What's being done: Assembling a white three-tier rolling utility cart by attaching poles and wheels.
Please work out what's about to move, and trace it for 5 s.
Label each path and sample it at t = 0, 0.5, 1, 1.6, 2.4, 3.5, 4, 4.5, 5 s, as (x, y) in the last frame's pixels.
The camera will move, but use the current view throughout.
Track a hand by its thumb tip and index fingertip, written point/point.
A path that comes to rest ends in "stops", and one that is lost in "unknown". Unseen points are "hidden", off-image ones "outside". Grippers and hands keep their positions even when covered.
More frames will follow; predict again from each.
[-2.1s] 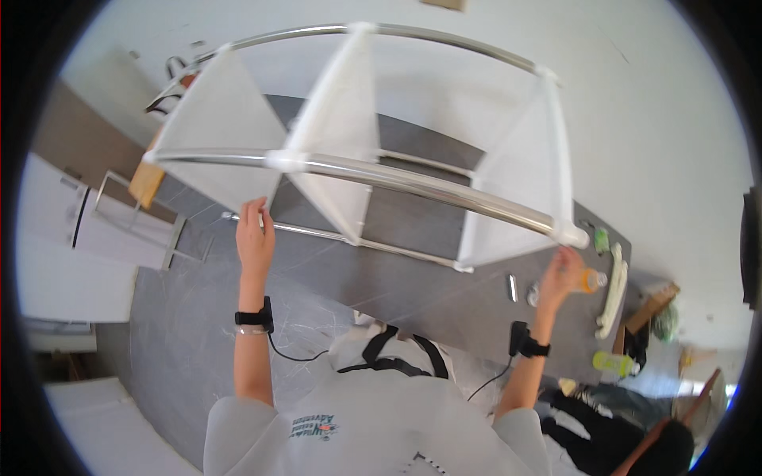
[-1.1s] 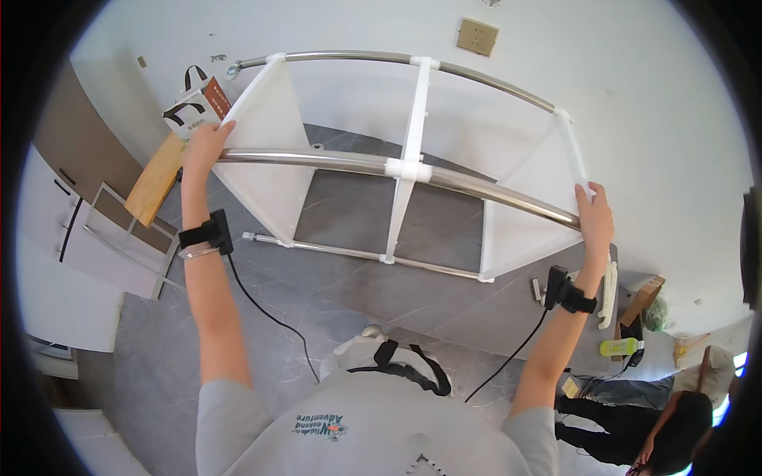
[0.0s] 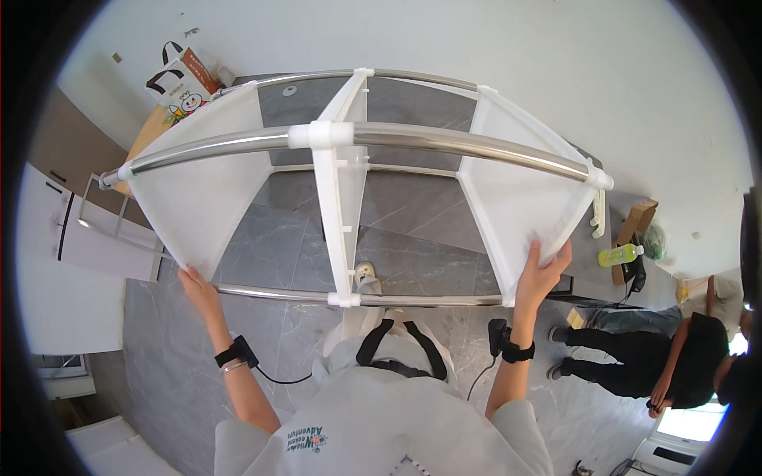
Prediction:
white three-tier cart: (351, 184) (357, 146) (367, 123) (353, 129) (340, 147) (336, 191) (330, 189) (344, 184) (306, 172)
white caster wheel: hidden hidden hidden hidden (176, 205) (241, 180) (184, 166) (207, 133) (166, 183)
short metal tube: hidden hidden hidden hidden (190, 204) (247, 193) (186, 182) (191, 146) (155, 202)
white caster wheel: (106, 181) (123, 156) (176, 215) (171, 209) hidden (215, 353) (221, 354) (227, 357) (259, 379)
short metal tube: (118, 175) (137, 146) (199, 216) (191, 203) (213, 257) (265, 353) (265, 350) (257, 346) (277, 359)
left hand: (191, 265)/(192, 263) (209, 227)/(206, 224) (266, 231)/(262, 230) (190, 228)/(170, 216) (213, 266)/(198, 265) (257, 203)/(258, 193) (193, 187)/(200, 180) (190, 158)/(190, 166) (161, 210)/(161, 220)
right hand: (539, 240)/(555, 238) (529, 185)/(539, 187) (496, 191)/(504, 193) (425, 218)/(430, 209) (290, 228)/(295, 218) (347, 308)/(352, 289) (343, 304)/(339, 302) (321, 293)/(348, 284) (311, 284)/(344, 265)

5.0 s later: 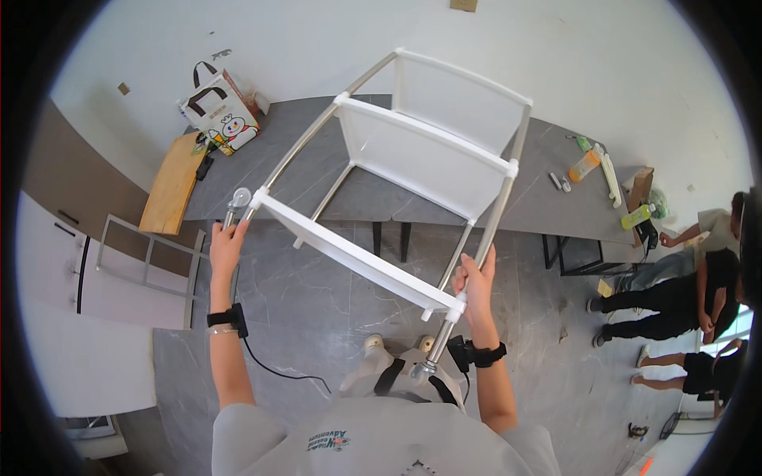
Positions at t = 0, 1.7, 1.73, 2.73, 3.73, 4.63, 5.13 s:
white three-tier cart: (399, 178) (359, 156) stops
white caster wheel: (240, 198) (273, 283) (274, 280) (499, 265) (498, 234) (519, 236) (514, 223)
short metal tube: (229, 219) (288, 304) (290, 301) (494, 291) (507, 216) (507, 236) (503, 225)
white caster wheel: (421, 371) (523, 198) (522, 190) stops
short metal tube: (441, 340) (505, 174) (503, 167) (506, 159) stops
left hand: (245, 224)/(238, 239) (305, 297)/(310, 307) (308, 293)/(311, 303) (497, 320)/(499, 290) (494, 247)/(493, 228) (492, 240)/(502, 221) (500, 235)/(498, 221)
right hand: (464, 256)/(482, 237) (511, 190)/(506, 182) (510, 181)/(504, 173) (493, 292)/(480, 287) (504, 230)/(506, 199) (514, 233)/(501, 230) (505, 215)/(512, 222)

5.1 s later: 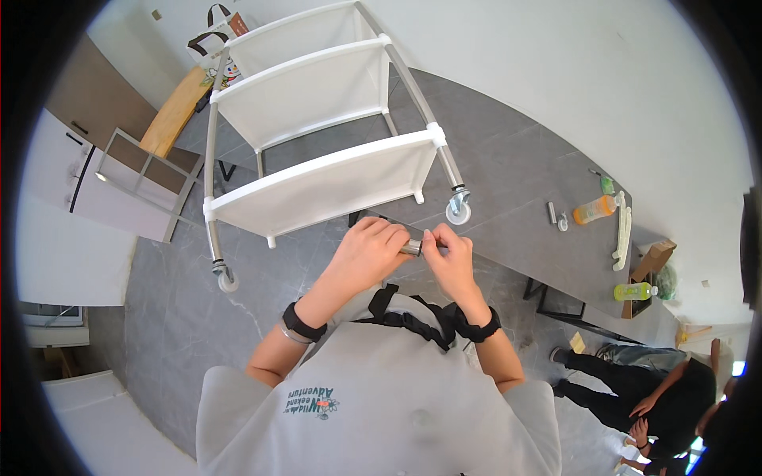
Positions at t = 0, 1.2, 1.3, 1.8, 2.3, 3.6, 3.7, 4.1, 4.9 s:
left hand: (407, 255)/(404, 238) (408, 256)/(421, 219) (405, 265)/(418, 228) (402, 259)/(415, 225) (401, 255)/(416, 226) (394, 257)/(410, 242) (397, 254)/(405, 238) (404, 260)/(415, 232) (403, 256)/(419, 220)

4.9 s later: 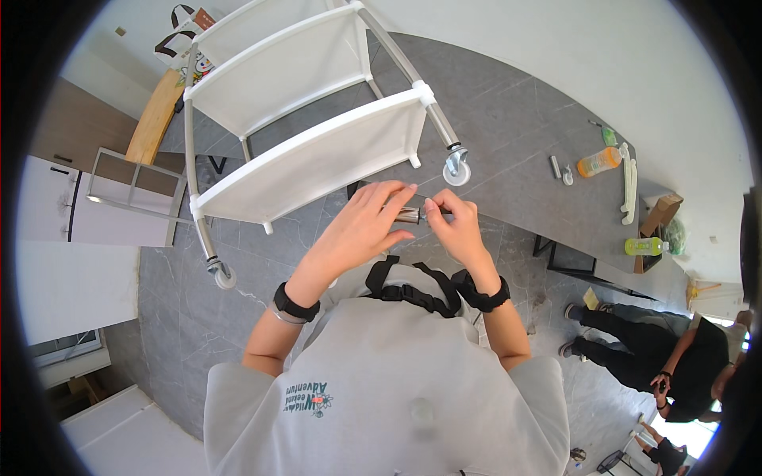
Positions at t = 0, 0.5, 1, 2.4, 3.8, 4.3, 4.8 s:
left hand: (402, 226)/(414, 186) (401, 228)/(417, 195) (399, 231)/(413, 198) (405, 231)/(401, 212) (412, 226)/(413, 201) (408, 224)/(410, 200) (407, 227)/(405, 204)

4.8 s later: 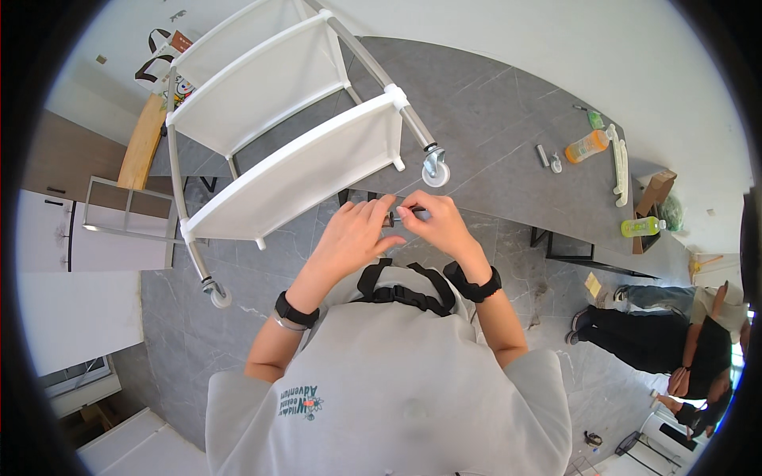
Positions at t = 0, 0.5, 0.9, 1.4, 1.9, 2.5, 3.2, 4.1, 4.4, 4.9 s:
white three-tier cart: (274, 113) (274, 113) (274, 113) (274, 113) (274, 113) (274, 113) (274, 113) (274, 113) (274, 113) (275, 98)
white caster wheel: (416, 213) (447, 200) (425, 214) (444, 216) (565, 168) (574, 168) (572, 176) stops
short metal tube: (387, 219) (364, 217) (382, 216) (420, 221) (551, 162) (559, 152) stops
white caster wheel: (436, 169) (436, 169) (436, 169) (436, 169) (436, 169) (436, 169) (436, 169) (436, 169) (437, 167) (453, 171)
left hand: (393, 233)/(389, 210) (370, 227)/(367, 203) (380, 227)/(381, 210) (418, 235)/(421, 211) (464, 197)/(461, 172) (463, 204)/(456, 187) (431, 214)/(424, 205) (256, 216)/(252, 198) (352, 138)/(352, 118) (390, 116)/(398, 86)
right hand: (399, 211)/(407, 208) (431, 193)/(435, 192) (404, 220)/(412, 210) (421, 233)/(428, 219) (551, 172)/(558, 170) (561, 168)/(569, 167) (549, 225)/(539, 231) (452, 154)/(446, 152) (416, 108)/(407, 130) (400, 127)/(400, 136)

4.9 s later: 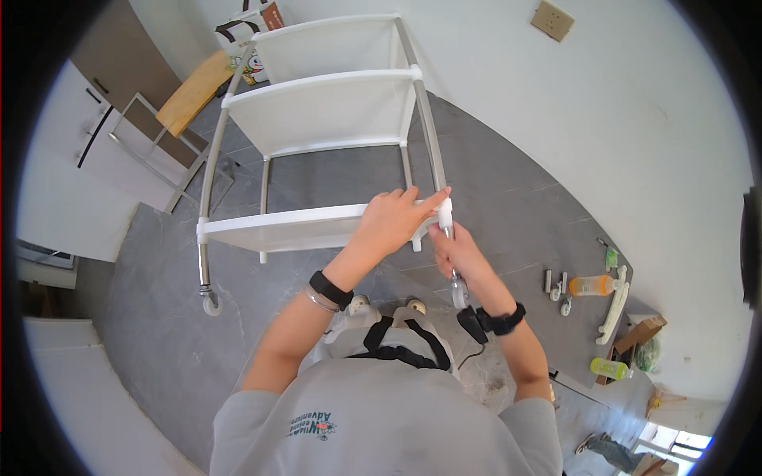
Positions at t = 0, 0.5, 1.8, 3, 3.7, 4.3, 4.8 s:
white three-tier cart: (331, 131) (328, 147) stops
white caster wheel: (460, 294) (464, 292) (443, 284) (440, 282) (449, 281) stops
short metal tube: (451, 244) (473, 271) (410, 275) (415, 281) (415, 285) (421, 285) (429, 280)
left hand: (427, 214)/(448, 191) (440, 267)/(445, 233) (407, 280)/(397, 256) (407, 285)/(401, 272) (412, 286)/(407, 270) (417, 287)/(422, 256) (419, 282)/(428, 257)
right hand: (432, 228)/(429, 232) (464, 263)/(462, 240) (434, 265)/(426, 262) (430, 261)/(433, 270) (430, 272)/(435, 274) (430, 271)/(435, 274) (435, 266)/(439, 271)

